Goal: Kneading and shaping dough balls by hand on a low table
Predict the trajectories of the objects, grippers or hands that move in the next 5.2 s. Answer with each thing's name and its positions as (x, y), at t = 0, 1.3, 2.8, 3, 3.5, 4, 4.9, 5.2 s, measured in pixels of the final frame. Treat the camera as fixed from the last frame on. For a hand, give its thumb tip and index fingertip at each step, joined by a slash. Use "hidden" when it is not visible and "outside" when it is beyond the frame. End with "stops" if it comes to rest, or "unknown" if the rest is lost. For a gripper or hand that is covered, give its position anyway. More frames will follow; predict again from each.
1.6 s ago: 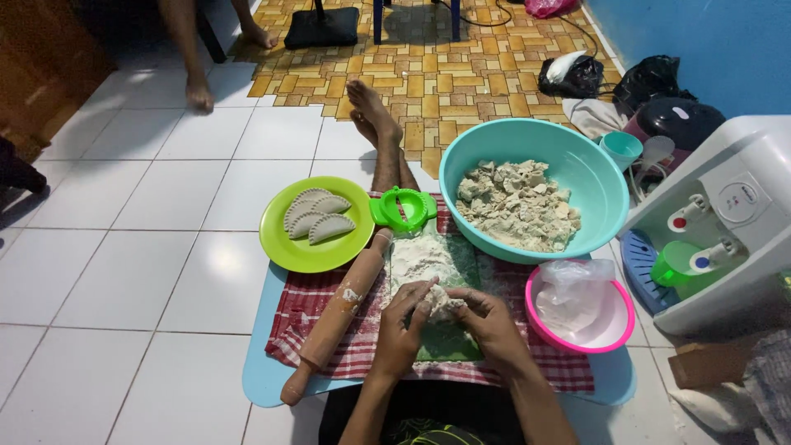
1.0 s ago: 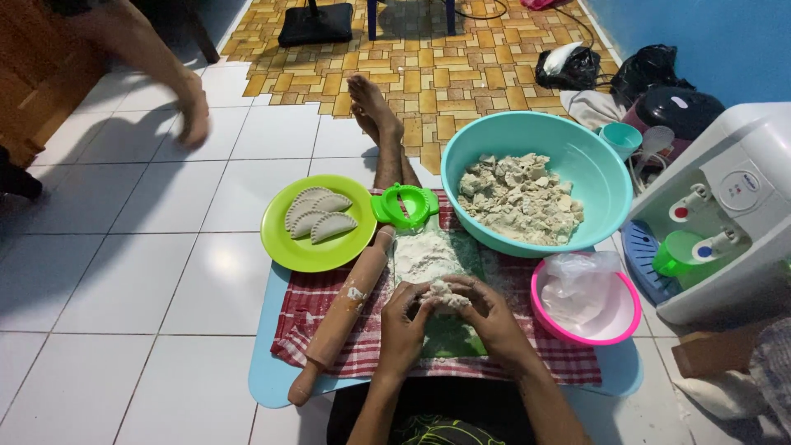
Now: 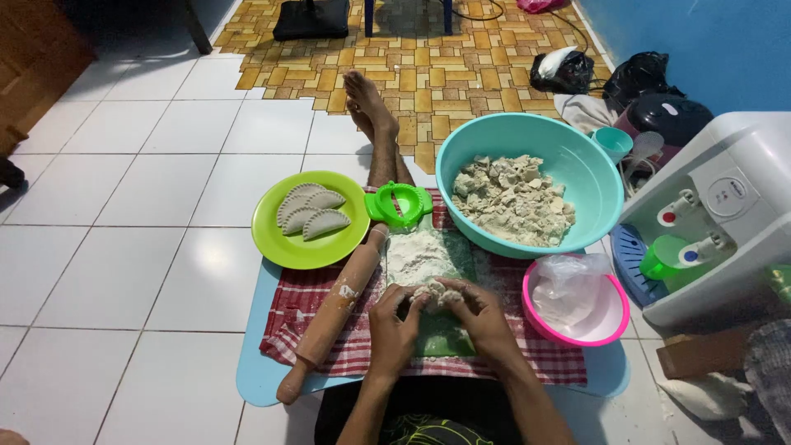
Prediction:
lump of pale dough: (436, 295) (443, 298) (444, 294) (445, 295) (452, 295) (450, 293) (446, 299) (453, 296)
left hand: (425, 301)/(427, 292) (435, 321)/(437, 269) (443, 321)/(437, 269) (450, 325)/(436, 268) (457, 325)/(443, 271) (444, 313)/(439, 273) (431, 307)/(437, 288) (446, 314)/(447, 286)
right hand: (444, 302)/(436, 281) (450, 315)/(440, 284) (446, 294)/(436, 280) (449, 301)/(440, 282) (454, 300)/(447, 281) (454, 302)/(445, 282) (456, 315)/(450, 286) (451, 304)/(453, 285)

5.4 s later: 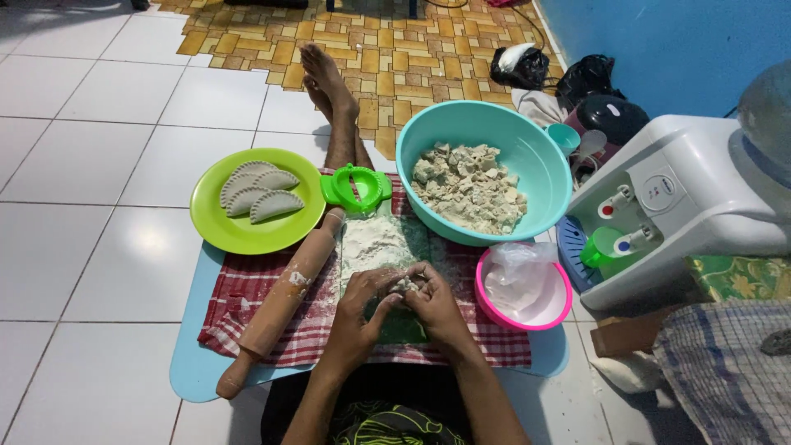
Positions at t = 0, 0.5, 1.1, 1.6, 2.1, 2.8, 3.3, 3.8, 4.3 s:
left hand: (397, 302)/(401, 276) (394, 294)/(393, 282) (393, 292)/(392, 282) (386, 290)/(385, 260) (406, 305)/(395, 259) (390, 299)/(391, 265) (404, 313)/(400, 268) (388, 310)/(403, 280) (406, 302)/(413, 278)
right hand: (404, 295)/(404, 277) (399, 303)/(406, 280) (394, 303)/(400, 278) (394, 291)/(397, 258) (407, 286)/(407, 265) (401, 285)/(403, 261) (403, 286)/(402, 261) (400, 291)/(395, 262) (411, 295)/(403, 261)

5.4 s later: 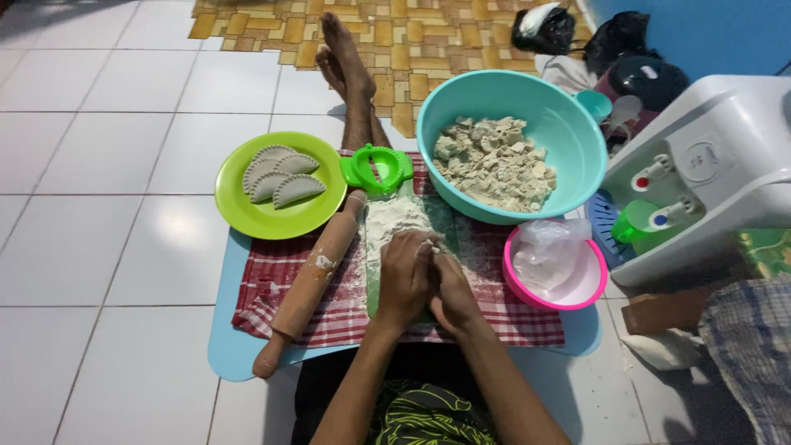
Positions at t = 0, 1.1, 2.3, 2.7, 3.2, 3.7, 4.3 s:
lump of pale dough: (429, 251) (430, 283) (426, 265) (429, 254) (441, 265) (440, 276) (436, 281)
left hand: (430, 244)/(444, 242) (446, 269)/(434, 281) (441, 255)/(419, 207) (429, 258)/(423, 214) (438, 257)/(437, 222) (437, 260)/(443, 235) (434, 258)/(438, 235)
right hand: (434, 252)/(422, 247) (430, 263)/(408, 253) (429, 264)/(414, 269) (428, 265)/(418, 239) (443, 248)/(429, 241) (441, 248)/(436, 260) (437, 269)/(426, 261)

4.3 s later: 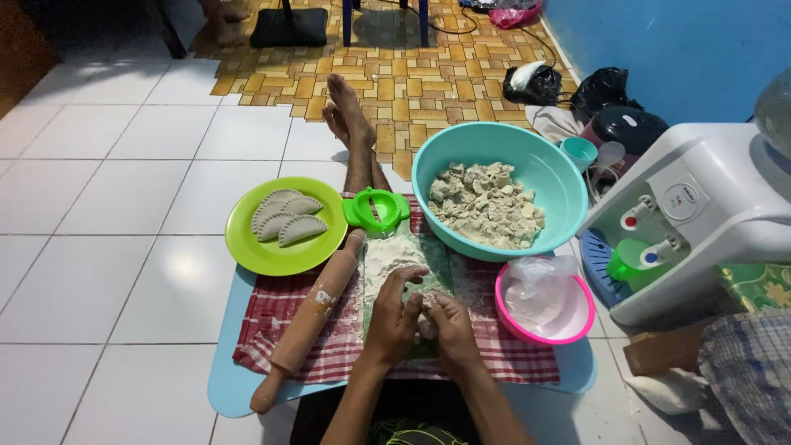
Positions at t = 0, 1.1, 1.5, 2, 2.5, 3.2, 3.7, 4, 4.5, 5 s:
lump of pale dough: (428, 318) (433, 306) (390, 317) (435, 312) (438, 313) (385, 307) (444, 297) (440, 305) (441, 301) (429, 309)
left hand: (422, 293)/(426, 272) (445, 313)/(444, 287) (385, 306)/(389, 329) (455, 325)/(444, 271) (433, 316)/(418, 261) (392, 288)/(398, 302) (452, 324)/(455, 278) (408, 306)/(411, 270) (420, 302)/(423, 277) (453, 329)/(442, 280)
right hand: (428, 306)/(417, 298) (442, 303)/(425, 283) (422, 320)/(397, 289) (454, 329)/(436, 291) (441, 287)/(437, 315) (453, 293)/(422, 286) (477, 287)/(439, 272) (450, 292)/(433, 279) (449, 304)/(440, 277) (430, 312)/(420, 291)

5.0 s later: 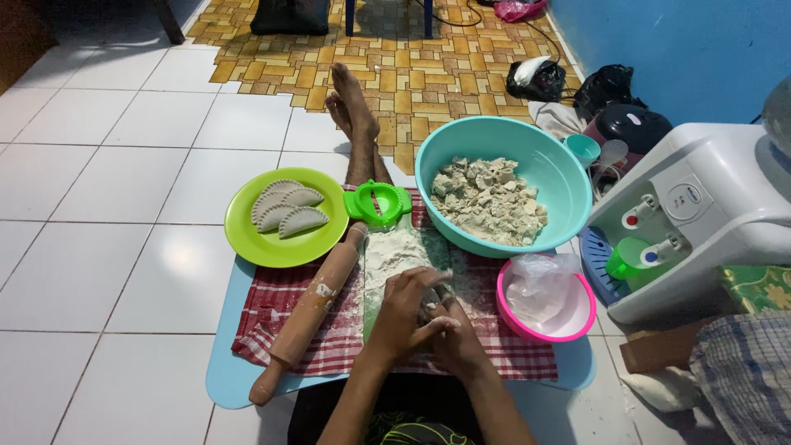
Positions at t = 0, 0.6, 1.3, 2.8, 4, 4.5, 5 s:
lump of pale dough: (434, 303) (434, 307) (446, 307) (444, 307) (385, 303) (442, 292) (447, 313)
left hand: (458, 323)/(448, 273) (441, 306)/(437, 296) (430, 312)/(432, 253) (419, 311)/(426, 286) (376, 285)/(395, 309) (433, 305)/(440, 267) (417, 292)/(424, 267)
right hand: (433, 305)/(424, 284) (451, 308)/(435, 297) (464, 266)/(451, 306) (470, 280)/(438, 296) (450, 294)/(416, 280) (467, 279)/(436, 266) (461, 287)/(447, 309)

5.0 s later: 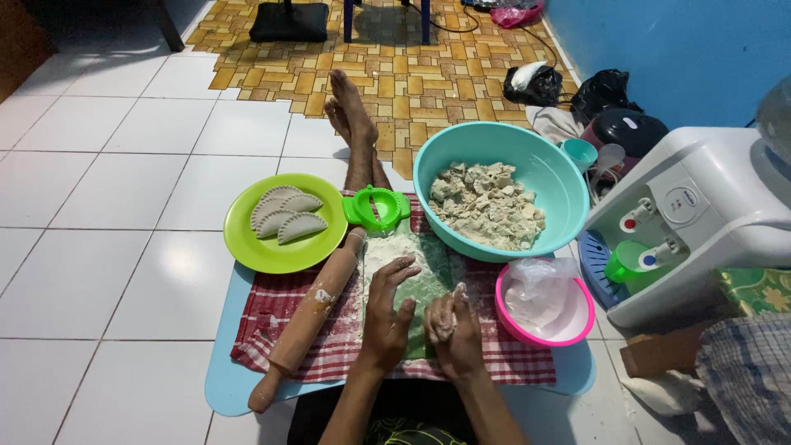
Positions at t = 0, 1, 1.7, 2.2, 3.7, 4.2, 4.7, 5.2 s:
lump of pale dough: (445, 319) (434, 311) (426, 296) (374, 297) (439, 299) (441, 299) (396, 293) (374, 296)
left hand: (414, 298)/(421, 272) (440, 332)/(436, 277) (435, 300)/(427, 273) (380, 278)/(393, 286) (422, 315)/(432, 296) (418, 305)/(416, 280) (417, 288)/(407, 273) (376, 283)/(384, 291)
right hand: (458, 293)/(444, 315) (471, 293)/(434, 268) (475, 291)/(437, 268) (450, 303)/(418, 276) (456, 288)/(429, 275) (457, 289)/(439, 281) (453, 309)/(408, 288) (428, 303)/(409, 283)

